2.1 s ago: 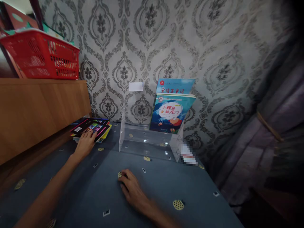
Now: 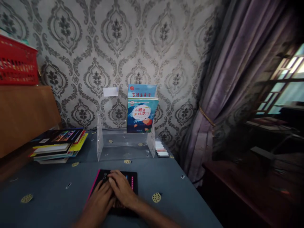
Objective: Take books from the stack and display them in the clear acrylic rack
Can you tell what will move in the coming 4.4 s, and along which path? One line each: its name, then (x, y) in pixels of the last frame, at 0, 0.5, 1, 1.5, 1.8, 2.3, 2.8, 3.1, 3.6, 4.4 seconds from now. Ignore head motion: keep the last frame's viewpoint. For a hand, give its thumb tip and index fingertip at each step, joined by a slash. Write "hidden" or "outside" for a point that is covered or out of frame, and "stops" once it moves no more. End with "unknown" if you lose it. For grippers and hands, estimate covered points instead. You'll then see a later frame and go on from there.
left hand: (112, 195)/(119, 185) (105, 180)/(110, 171) (106, 180)/(110, 171) (107, 180)/(110, 172) (107, 180)/(110, 172) (107, 180)/(110, 172) (106, 182)/(110, 175) (107, 182)/(110, 175) (115, 198)/(117, 183) (116, 199)/(118, 195)
right hand: (110, 179)/(106, 178) (109, 189)/(108, 173) (123, 183)/(123, 170) (121, 187)/(121, 174) (112, 214)/(112, 187) (109, 220)/(108, 190) (112, 211)/(110, 187) (118, 195)/(116, 179) (119, 192)/(116, 179) (129, 171)/(124, 175)

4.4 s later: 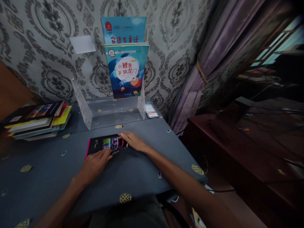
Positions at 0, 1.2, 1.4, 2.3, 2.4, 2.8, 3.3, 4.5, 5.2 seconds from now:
black and magenta book: (106, 148) (120, 148) (120, 149) (120, 149) (120, 149) (120, 148) (117, 149) (105, 151) (104, 150)
left hand: (110, 157)/(112, 153) (104, 138)/(103, 141) (105, 138)/(107, 136) (106, 138)/(107, 136) (108, 136)/(109, 137) (119, 136)/(122, 132) (118, 136)/(122, 134) (121, 135)/(119, 137) (123, 141)/(122, 137)
right hand: (120, 134)/(117, 138) (124, 138)/(130, 140) (128, 133)/(132, 137) (124, 135)/(119, 129) (124, 135)/(119, 130) (124, 138)/(119, 131) (123, 162)/(118, 154) (100, 196)/(97, 185) (129, 126)/(126, 129)

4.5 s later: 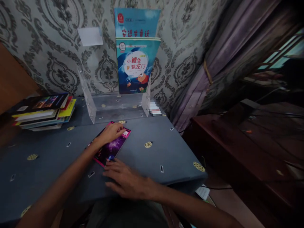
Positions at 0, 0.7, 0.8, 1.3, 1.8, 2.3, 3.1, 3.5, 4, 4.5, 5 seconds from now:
left hand: (125, 130)/(123, 132) (127, 136)/(126, 132) (126, 136)/(126, 132) (127, 134)/(125, 131) (125, 134)/(125, 131) (123, 134)/(124, 130) (122, 166)/(127, 145) (119, 160)/(122, 153) (119, 161)/(123, 153) (110, 144)/(111, 137) (104, 134)/(102, 129)
right hand: (106, 185)/(102, 175) (134, 122)/(130, 124) (134, 122)/(130, 125) (135, 121)/(130, 123) (131, 127)/(129, 130) (128, 134)/(127, 134) (125, 129)/(123, 126) (123, 136)/(121, 133) (119, 158)/(120, 135) (122, 166)/(118, 136) (123, 167)/(118, 136)

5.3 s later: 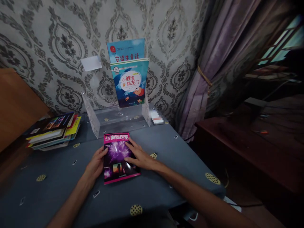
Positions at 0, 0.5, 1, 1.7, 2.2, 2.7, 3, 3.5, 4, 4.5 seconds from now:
black and magenta book: (120, 157) (124, 147) (124, 143) (123, 143) (123, 142) (124, 141) (123, 142) (124, 141) (124, 138) (124, 136)
left hand: (111, 148)/(111, 145) (112, 142)/(113, 137) (114, 136)/(114, 134) (124, 149)/(121, 143) (125, 148)/(122, 141) unknown
right hand: (124, 161)/(124, 142) (135, 139)/(134, 133) (135, 130)/(134, 133) (132, 141)/(130, 136) (132, 141)/(130, 137) (133, 141)/(130, 137) (132, 140)/(130, 138) (132, 140)/(129, 137) (136, 133)/(134, 134) (137, 131)/(137, 134)

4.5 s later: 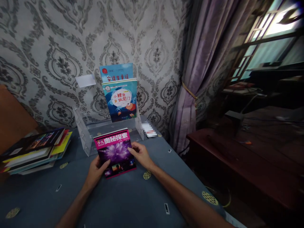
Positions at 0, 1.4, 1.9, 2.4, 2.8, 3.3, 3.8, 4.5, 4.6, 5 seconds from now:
black and magenta book: (115, 153) (117, 153) (118, 160) (118, 156) (120, 149) (122, 148) (121, 148) (123, 174) stops
left hand: (110, 159)/(110, 154) (101, 154)/(106, 152) (101, 160)/(104, 161) (106, 159)/(109, 159) (111, 155)/(112, 147) (116, 148)/(115, 144) (118, 151)/(114, 145) (116, 180)/(121, 172) (114, 181)/(121, 171) (109, 179)/(121, 170)
right hand: (128, 148)/(128, 150) (130, 145)/(134, 153) (131, 146)/(135, 157) (132, 146)/(134, 153) (134, 143)/(132, 145) (134, 141)/(130, 142) (136, 141)/(132, 145) (130, 168)/(129, 176) (129, 168)/(128, 175) (131, 160)/(127, 158)

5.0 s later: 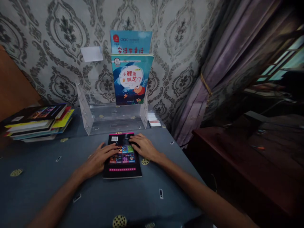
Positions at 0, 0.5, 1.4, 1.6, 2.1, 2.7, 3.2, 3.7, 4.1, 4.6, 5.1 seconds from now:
black and magenta book: (122, 155) (124, 153) (124, 151) (124, 150) (123, 149) (121, 152) (123, 149) (123, 148) (123, 149) (123, 150) (123, 152)
left hand: (108, 159)/(120, 152) (108, 156)/(122, 148) (132, 176)/(135, 159) (131, 173)/(134, 158) (131, 171)/(134, 157) (131, 142)/(132, 137) (138, 172)/(141, 160) (139, 170)/(142, 160) (139, 169)/(141, 160) (128, 159)/(133, 155) (107, 153)/(122, 153)
right hand: (132, 145)/(128, 142) (133, 140)/(129, 136) (134, 140)/(130, 135) (135, 139)/(130, 134) (134, 137)/(130, 132) (134, 137)/(129, 132) (134, 136)/(129, 132) (132, 134)/(129, 131) (132, 134)/(129, 130) (133, 141)/(129, 137) (137, 153)/(131, 149)

